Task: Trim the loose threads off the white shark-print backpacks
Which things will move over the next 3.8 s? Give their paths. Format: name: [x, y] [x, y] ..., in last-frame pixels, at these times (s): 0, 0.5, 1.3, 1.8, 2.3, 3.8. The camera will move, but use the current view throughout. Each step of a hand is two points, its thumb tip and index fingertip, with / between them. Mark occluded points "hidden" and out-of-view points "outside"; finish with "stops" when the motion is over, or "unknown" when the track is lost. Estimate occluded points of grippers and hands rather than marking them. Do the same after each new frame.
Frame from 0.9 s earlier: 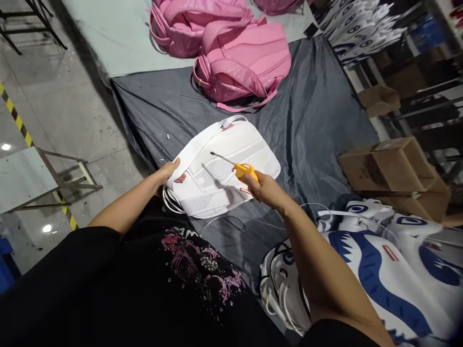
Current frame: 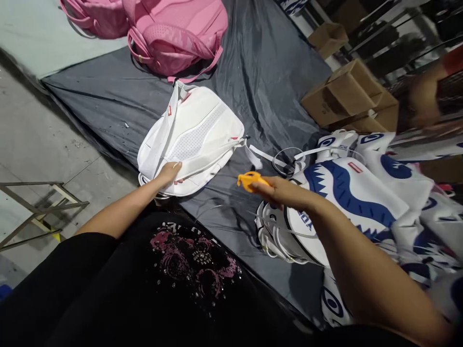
white backpack: [190, 142] [190, 141] [194, 138] [197, 136] [199, 132] [193, 134]
orange-handled thread trimming tool: [250, 180] [267, 157] [200, 208] [193, 194] [193, 195] [163, 215]
left hand: [182, 165]/[185, 170] [188, 173]/[192, 163] [155, 136]/[162, 147] [164, 136]/[178, 138] [164, 130]/[178, 139] [164, 176]/[179, 162]
right hand: [251, 182]/[253, 190] [260, 166]/[261, 169] [196, 210]/[200, 213] [189, 197]/[194, 201] [187, 199]/[191, 204] [161, 215]/[163, 221]

